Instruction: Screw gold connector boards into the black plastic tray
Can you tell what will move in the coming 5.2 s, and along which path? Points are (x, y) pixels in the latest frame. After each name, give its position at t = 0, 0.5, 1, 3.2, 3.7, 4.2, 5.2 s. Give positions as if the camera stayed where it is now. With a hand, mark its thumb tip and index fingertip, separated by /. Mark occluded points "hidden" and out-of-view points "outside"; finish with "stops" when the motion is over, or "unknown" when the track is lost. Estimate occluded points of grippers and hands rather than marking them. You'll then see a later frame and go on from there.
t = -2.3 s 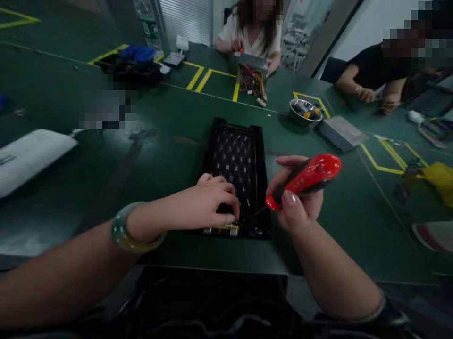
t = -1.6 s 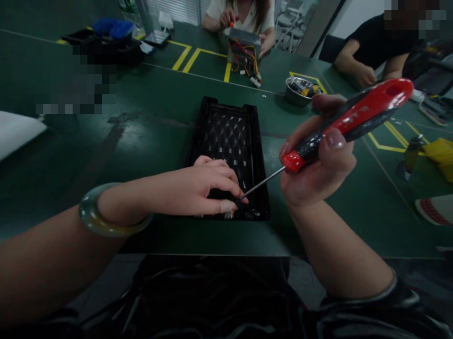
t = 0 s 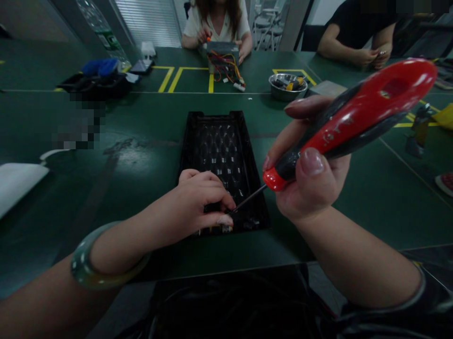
red and black screwdriver: (319, 139) (335, 141) (321, 144) (302, 156) (312, 143) (302, 159) (268, 155)
left hand: (234, 224)/(232, 211) (239, 227)/(231, 211) (235, 223)/(237, 215) (233, 220)/(239, 219) (235, 223)/(239, 219) stops
right hand: (302, 155)/(305, 133) (308, 165)/(297, 138) (269, 169)/(271, 123) (274, 177)/(266, 140) (288, 160)/(274, 143) (268, 175)/(258, 159) (240, 189)/(237, 100)

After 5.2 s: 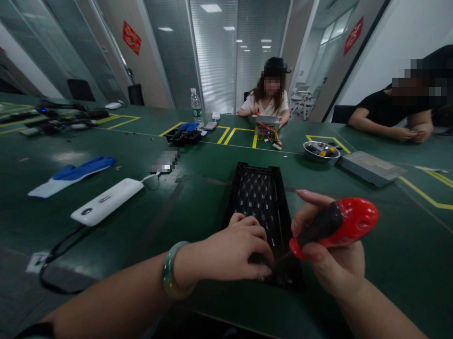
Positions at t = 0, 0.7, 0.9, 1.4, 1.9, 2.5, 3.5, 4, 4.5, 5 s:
red and black screwdriver: (320, 229) (318, 225) (320, 224) (317, 227) (331, 210) (345, 193) (267, 214) (266, 209) stops
black plastic tray: (260, 215) (260, 215) (260, 215) (260, 215) (260, 215) (260, 215) (260, 215) (255, 222) (255, 224) (259, 223)
left hand: (273, 279)/(271, 268) (272, 277)/(269, 268) (271, 277)/(270, 269) (271, 277)/(271, 269) (271, 277)/(271, 268) (270, 278)/(273, 269) (238, 189)/(237, 179) (237, 191)/(235, 180) (239, 188)/(235, 180) (238, 187)/(235, 180)
right hand: (297, 245)/(302, 194) (301, 234)/(315, 185) (306, 235)/(311, 202) (309, 240)/(310, 194) unknown

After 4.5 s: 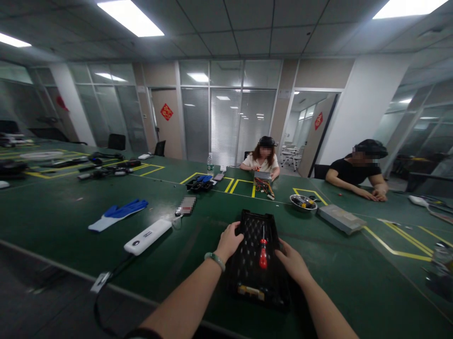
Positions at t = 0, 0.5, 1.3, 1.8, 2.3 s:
black plastic tray: (256, 256) (261, 255) (372, 295) (383, 299) (374, 292)
right hand: (278, 248)/(277, 237) (274, 250)/(274, 244) (396, 300)/(389, 297) (422, 312)/(429, 310) outside

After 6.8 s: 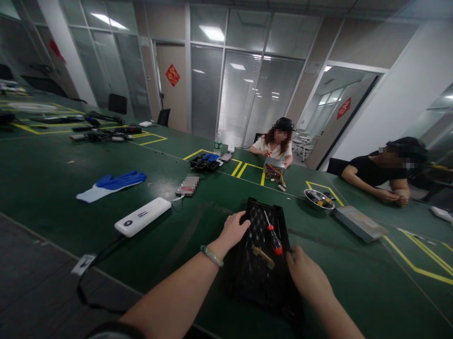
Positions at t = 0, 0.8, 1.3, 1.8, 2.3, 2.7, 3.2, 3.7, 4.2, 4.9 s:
red and black screwdriver: (273, 233) (296, 227) (308, 235) (299, 236) (298, 238) (298, 238) (295, 239) stops
gold connector board: (263, 257) (263, 257) (265, 257) (263, 254) (260, 291) (261, 298) (261, 297) (258, 297) stops
left hand: (250, 219)/(247, 213) (247, 221)/(245, 212) (261, 247)/(266, 241) (263, 255)/(261, 252) (262, 291)/(261, 293) (262, 291)/(258, 294) (260, 288)/(255, 292) (258, 292)/(253, 294) (258, 293)/(253, 295) (258, 258)/(260, 257)
right hand: (289, 251)/(286, 254) (316, 231)/(306, 229) (337, 233)/(315, 238) (312, 230)/(308, 235) (313, 227)/(300, 232) (311, 226)/(301, 234) (312, 225)/(298, 234) stops

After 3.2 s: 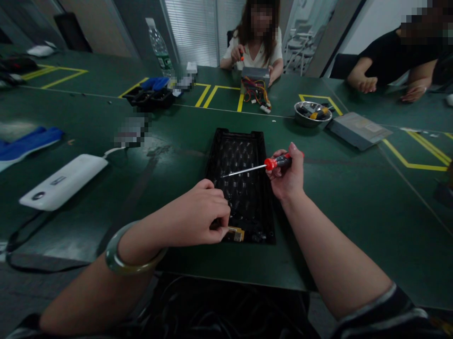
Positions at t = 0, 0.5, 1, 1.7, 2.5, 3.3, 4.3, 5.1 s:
left hand: (226, 227)/(220, 231) (224, 229)/(218, 233) (225, 230)/(219, 233) (228, 195)/(231, 194) (215, 211)/(217, 212) (214, 222)/(215, 226) (213, 218)/(208, 221) (223, 169)/(223, 175)
right hand: (296, 139)/(276, 157) (295, 140)/(276, 157) (294, 139)/(276, 157) (294, 140)/(276, 157) (294, 140)/(276, 158) (296, 139)/(277, 157) (293, 140)/(277, 159) (174, 174)/(195, 197)

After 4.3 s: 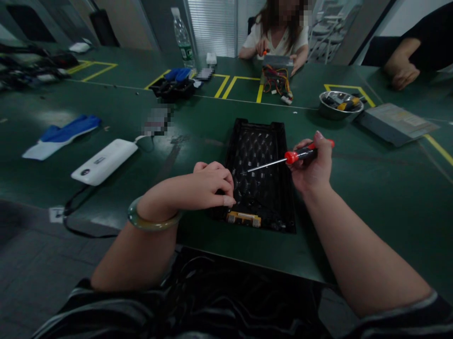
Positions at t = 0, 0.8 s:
red and black screwdriver: (294, 156) (245, 165)
left hand: (234, 202)/(228, 205) (245, 156)/(244, 163)
right hand: (323, 126)/(302, 148) (215, 148)/(231, 172)

